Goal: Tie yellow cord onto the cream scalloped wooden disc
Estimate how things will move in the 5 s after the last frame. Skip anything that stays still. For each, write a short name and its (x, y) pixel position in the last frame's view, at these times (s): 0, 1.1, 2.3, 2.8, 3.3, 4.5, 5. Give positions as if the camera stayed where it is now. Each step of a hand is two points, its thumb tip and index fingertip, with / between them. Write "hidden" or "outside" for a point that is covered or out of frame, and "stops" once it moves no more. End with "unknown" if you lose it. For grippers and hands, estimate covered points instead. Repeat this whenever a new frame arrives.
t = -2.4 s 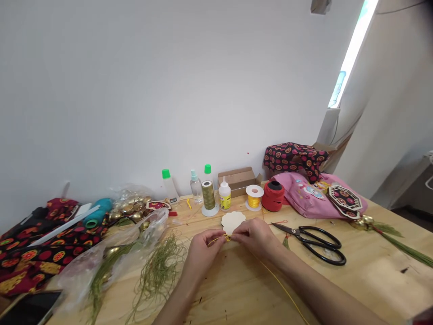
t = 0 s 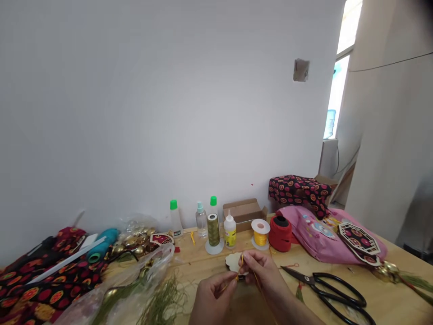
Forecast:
cream scalloped wooden disc: (235, 263) (234, 265) (236, 269) (235, 271) (234, 272) (233, 269) (233, 268)
yellow cord: (254, 276) (259, 278) (246, 263) (244, 264) (243, 267) (244, 272) (243, 271)
left hand: (238, 281)/(242, 275) (236, 278)/(238, 273) (237, 277)/(239, 298) (236, 279)/(234, 288) (241, 283)/(238, 294) (241, 286)/(245, 284) (237, 283)/(240, 285)
right hand: (244, 254)/(240, 263) (248, 249)/(245, 254) (248, 250)/(247, 259) (247, 251)/(245, 262) (246, 253)/(244, 262) (244, 256)/(243, 267) (243, 255)/(243, 267)

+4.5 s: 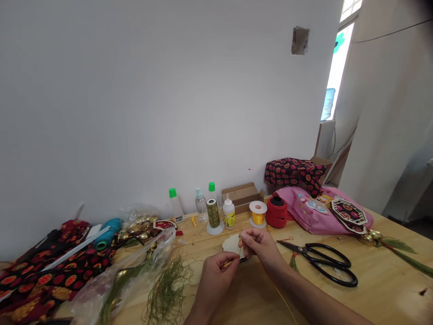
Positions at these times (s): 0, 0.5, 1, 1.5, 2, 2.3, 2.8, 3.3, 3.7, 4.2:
yellow cord: (242, 247) (242, 247) (227, 263) (228, 260) (228, 262) (232, 257) (234, 258) (243, 258) (231, 257) (232, 257)
left hand: (240, 259)/(244, 257) (236, 256)/(239, 258) (235, 259)/(241, 260) (234, 256)/(238, 258) (234, 258)/(240, 260) (233, 257)/(238, 257) (232, 256)/(239, 257) (230, 254)/(233, 257) (233, 256)/(236, 259) (234, 254)/(238, 265)
right hand: (242, 233)/(241, 243) (241, 233)/(241, 243) (236, 254)/(232, 244) (238, 255)/(236, 259) (238, 255)/(237, 259) (239, 252)/(236, 258) (238, 253)/(237, 259) (240, 254)/(230, 252) (234, 258)/(229, 257) (238, 259)/(232, 258)

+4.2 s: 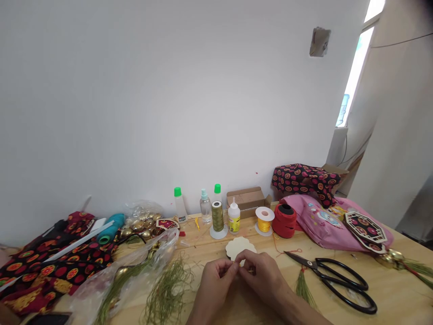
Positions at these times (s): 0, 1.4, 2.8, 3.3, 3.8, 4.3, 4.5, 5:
yellow cord: (237, 265) (237, 265) (246, 289) (246, 291) (256, 282) (253, 287) stops
left hand: (239, 262)/(243, 274) (236, 261)/(239, 271) (236, 260)/(232, 250) (237, 262)/(234, 255) (233, 259)/(230, 254) (234, 261)/(234, 252) (229, 260)/(230, 254) (233, 259)/(234, 258)
right hand: (242, 267)/(236, 266) (244, 264)/(242, 266) (241, 262)/(235, 264) (250, 267)/(247, 269) unknown

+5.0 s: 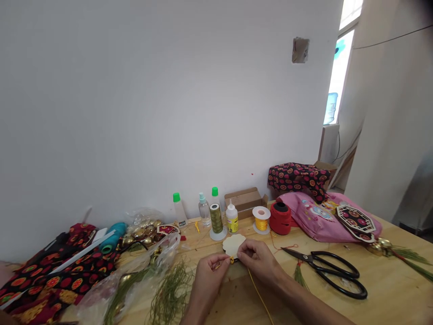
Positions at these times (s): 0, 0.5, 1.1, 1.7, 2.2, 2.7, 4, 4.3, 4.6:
yellow cord: (254, 284) (254, 282) (255, 283) (258, 285) (257, 284) (257, 283) (273, 300) (274, 299) (271, 294)
left hand: (232, 258)/(233, 258) (234, 260)/(237, 259) (232, 258)/(234, 255) (235, 260)/(238, 263) (236, 262)/(239, 263) (232, 258)/(235, 257) (236, 261)/(241, 257) (235, 260)/(239, 255) (236, 262)/(242, 263)

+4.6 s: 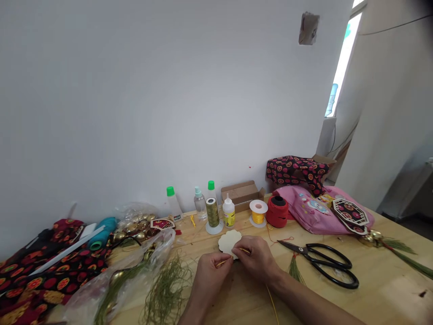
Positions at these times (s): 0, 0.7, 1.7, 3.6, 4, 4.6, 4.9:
yellow cord: (268, 289) (270, 293) (232, 256) hidden (232, 246) (262, 253) (255, 249)
left hand: (232, 258)/(238, 259) (232, 255)/(235, 251) (228, 252)/(233, 251) unknown

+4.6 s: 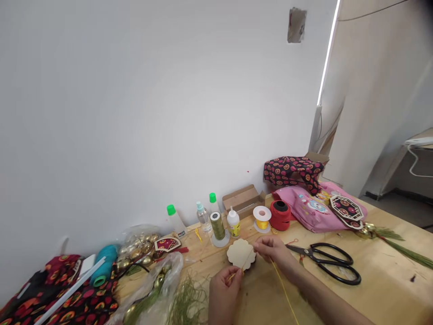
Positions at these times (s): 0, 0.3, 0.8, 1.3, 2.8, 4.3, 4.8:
yellow cord: (273, 265) (266, 261) (239, 268) (239, 267) (248, 288) (244, 273) (270, 300)
right hand: (253, 243)/(255, 254) (255, 256)/(242, 253) (238, 274)/(231, 256) (241, 276)/(232, 260) (245, 271)/(242, 275) unknown

